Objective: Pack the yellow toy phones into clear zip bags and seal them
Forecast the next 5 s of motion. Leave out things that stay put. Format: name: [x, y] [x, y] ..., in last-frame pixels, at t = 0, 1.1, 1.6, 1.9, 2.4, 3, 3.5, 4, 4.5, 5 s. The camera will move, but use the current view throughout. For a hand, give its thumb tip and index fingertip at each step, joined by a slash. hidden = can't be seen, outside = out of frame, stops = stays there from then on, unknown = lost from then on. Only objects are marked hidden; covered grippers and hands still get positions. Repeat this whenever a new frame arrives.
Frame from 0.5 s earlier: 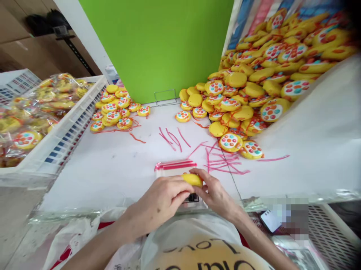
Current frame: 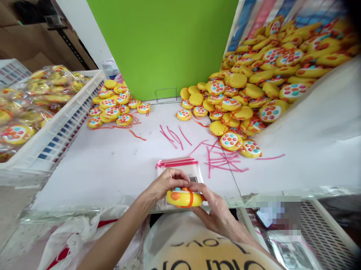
yellow toy phone with orange cord: [184, 198] [197, 163] [184, 161] [184, 167] [182, 173] [186, 190] stops
thin pink peel-off strip: hidden hidden hidden hidden hidden hidden [172, 167] [203, 157] hidden hidden
left hand: [190, 184]/[189, 184] [185, 178]/[187, 175] [185, 179]/[188, 178] [173, 177]/[177, 173] [169, 163]/[171, 167] [170, 162]/[172, 166] [170, 169]/[175, 170] [168, 169]/[172, 173] stops
right hand: [192, 205]/[189, 190] [203, 164]/[201, 162] [190, 164]/[189, 155] [190, 169]/[186, 159] [187, 169]/[182, 165] [184, 175]/[186, 180] [172, 169]/[172, 171] [210, 155]/[208, 156] [235, 164]/[235, 155] [191, 168]/[192, 169]

